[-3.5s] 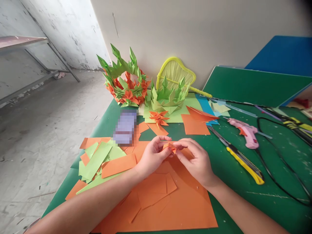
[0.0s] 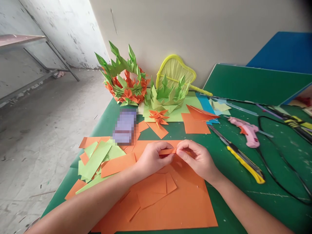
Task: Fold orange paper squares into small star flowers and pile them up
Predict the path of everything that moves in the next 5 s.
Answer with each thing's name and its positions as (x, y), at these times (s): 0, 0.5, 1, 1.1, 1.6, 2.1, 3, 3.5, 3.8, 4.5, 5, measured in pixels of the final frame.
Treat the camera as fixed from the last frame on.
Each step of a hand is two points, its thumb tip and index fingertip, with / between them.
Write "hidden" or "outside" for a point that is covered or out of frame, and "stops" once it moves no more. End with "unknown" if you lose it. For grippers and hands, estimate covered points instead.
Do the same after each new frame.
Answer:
folded orange paper flower: (172, 151) (171, 147) (173, 147) (173, 147) (173, 147) (170, 146) (167, 142) (169, 141) (175, 146) stops
left hand: (174, 155)/(172, 155) (174, 151)/(167, 142) (175, 150)/(169, 141) (175, 149)/(169, 140) (176, 149)/(167, 139) (175, 146)/(164, 137) (172, 144)/(162, 136) (173, 143)/(161, 136) (174, 150)/(168, 147) (174, 144)/(174, 146) (174, 144)/(169, 150)
right hand: (179, 153)/(180, 155) (177, 149)/(179, 150) (178, 147)/(179, 153) (178, 146)/(179, 151) (177, 148)/(179, 153) (175, 149)/(179, 157) (173, 152)/(175, 158) (173, 154)/(180, 162) (179, 147)/(178, 136) (180, 146)/(181, 143) (178, 148)/(177, 145)

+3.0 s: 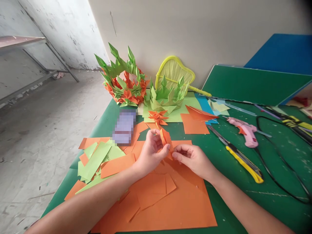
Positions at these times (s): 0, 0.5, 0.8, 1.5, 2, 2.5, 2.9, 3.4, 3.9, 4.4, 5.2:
folded orange paper flower: (167, 142) (169, 142) (174, 147) (177, 146) (176, 148) (177, 148) (176, 148) (175, 145) (174, 145) stops
left hand: (171, 144)/(161, 136) (172, 143)/(161, 136) (173, 151)/(167, 148) (173, 145)/(173, 147) (173, 145)/(169, 150) (173, 146)/(169, 151) (176, 148)/(172, 151) (173, 145)/(168, 147) (172, 144)/(171, 145) (172, 146)/(170, 146) (171, 142)/(173, 146)
right hand: (172, 153)/(175, 158) (172, 155)/(179, 162) (178, 147)/(177, 137) (179, 147)/(181, 143) (177, 149)/(176, 146) (176, 149)/(176, 148) (177, 148)/(177, 145) (179, 149)/(178, 150) (178, 151)/(174, 153) (178, 150)/(178, 146) (177, 152)/(175, 146)

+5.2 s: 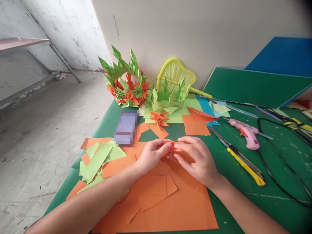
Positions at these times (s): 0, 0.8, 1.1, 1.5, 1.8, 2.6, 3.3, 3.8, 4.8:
left hand: (172, 143)/(174, 147) (177, 150)/(176, 149) (174, 148)/(175, 152) (176, 149)/(173, 147) (177, 149)/(172, 146) (178, 153)/(173, 149) (175, 150)/(170, 147) (179, 152)/(174, 151) (177, 150)/(167, 141)
right hand: (178, 153)/(176, 147) (178, 153)/(176, 152) (177, 153)/(176, 154) (176, 152)/(177, 153) (176, 152)/(177, 149) (179, 150)/(182, 156) (179, 150)/(177, 145) (180, 151)/(179, 154) (178, 149)/(179, 146)

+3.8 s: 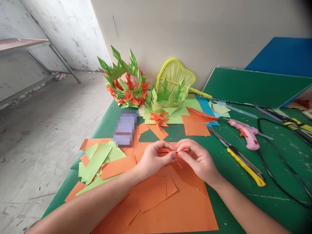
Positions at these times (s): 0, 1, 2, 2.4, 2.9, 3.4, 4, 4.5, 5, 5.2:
folded orange paper flower: (173, 151) (172, 146) (172, 146) (172, 148) (169, 148) (169, 150) (174, 155) (172, 154) (175, 155) (176, 156)
left hand: (178, 153)/(174, 152) (177, 151)/(167, 142) (176, 150)/(168, 143) (177, 154)/(169, 145) (177, 152)/(168, 146) stops
right hand: (180, 152)/(179, 155) (178, 150)/(178, 147) (178, 150)/(178, 150) (179, 152)/(179, 155) (175, 154)/(177, 156) (175, 153)/(176, 156) (176, 156)/(181, 154) (174, 156)/(180, 153) (176, 156)/(180, 158) (177, 156)/(182, 160)

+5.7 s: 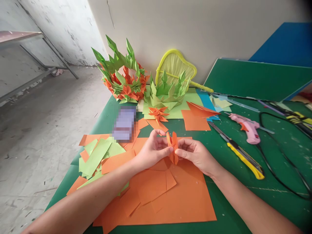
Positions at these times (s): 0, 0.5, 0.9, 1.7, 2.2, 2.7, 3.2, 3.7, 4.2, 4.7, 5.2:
left hand: (175, 147)/(164, 137) (176, 148)/(165, 138) (176, 148)/(166, 139) (174, 147)/(167, 138) (171, 151)/(167, 138) (173, 148)/(168, 139) (175, 145)/(171, 142) (176, 149)/(172, 142) (175, 144)/(170, 141) (174, 145)/(170, 139) (173, 146)/(173, 142)
right hand: (176, 150)/(176, 150) (175, 148)/(181, 153) (179, 144)/(178, 135) (178, 147)/(179, 147) (177, 147)/(177, 148) (176, 148)/(177, 147) (178, 147)/(179, 146) (178, 147)/(178, 148) (175, 148)/(175, 147) (181, 145)/(180, 146) (181, 144)/(178, 145)

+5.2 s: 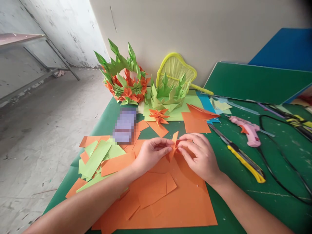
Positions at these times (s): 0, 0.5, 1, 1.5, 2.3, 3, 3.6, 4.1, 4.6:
folded orange paper flower: (174, 147) (172, 149) (172, 150) (173, 153) stops
left hand: (174, 148)/(173, 144) (169, 148)/(172, 150) (173, 159)/(173, 148) (167, 153)/(169, 153) stops
right hand: (182, 147)/(179, 148) (181, 148)/(177, 149) (179, 148)/(177, 151) (179, 149)/(176, 153) (179, 150)/(177, 155) (178, 155)/(179, 157) (179, 153)/(180, 157) (178, 153)/(178, 156) (180, 154)/(178, 154)

